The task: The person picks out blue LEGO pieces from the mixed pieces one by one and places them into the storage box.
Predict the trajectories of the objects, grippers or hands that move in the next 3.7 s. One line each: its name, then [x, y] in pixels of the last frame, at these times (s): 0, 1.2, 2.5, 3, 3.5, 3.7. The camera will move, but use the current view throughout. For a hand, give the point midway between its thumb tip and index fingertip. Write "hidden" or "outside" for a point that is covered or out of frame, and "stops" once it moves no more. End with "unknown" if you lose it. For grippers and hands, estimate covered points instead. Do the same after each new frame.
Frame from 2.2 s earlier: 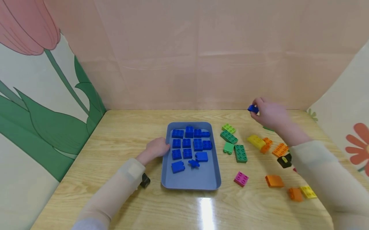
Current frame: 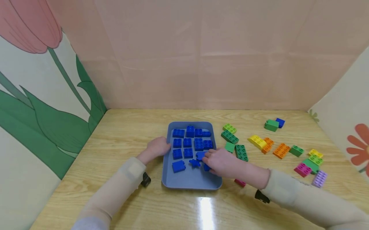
right hand: [217, 167] [241, 133] [293, 121] [289, 124] [289, 127] [290, 128]

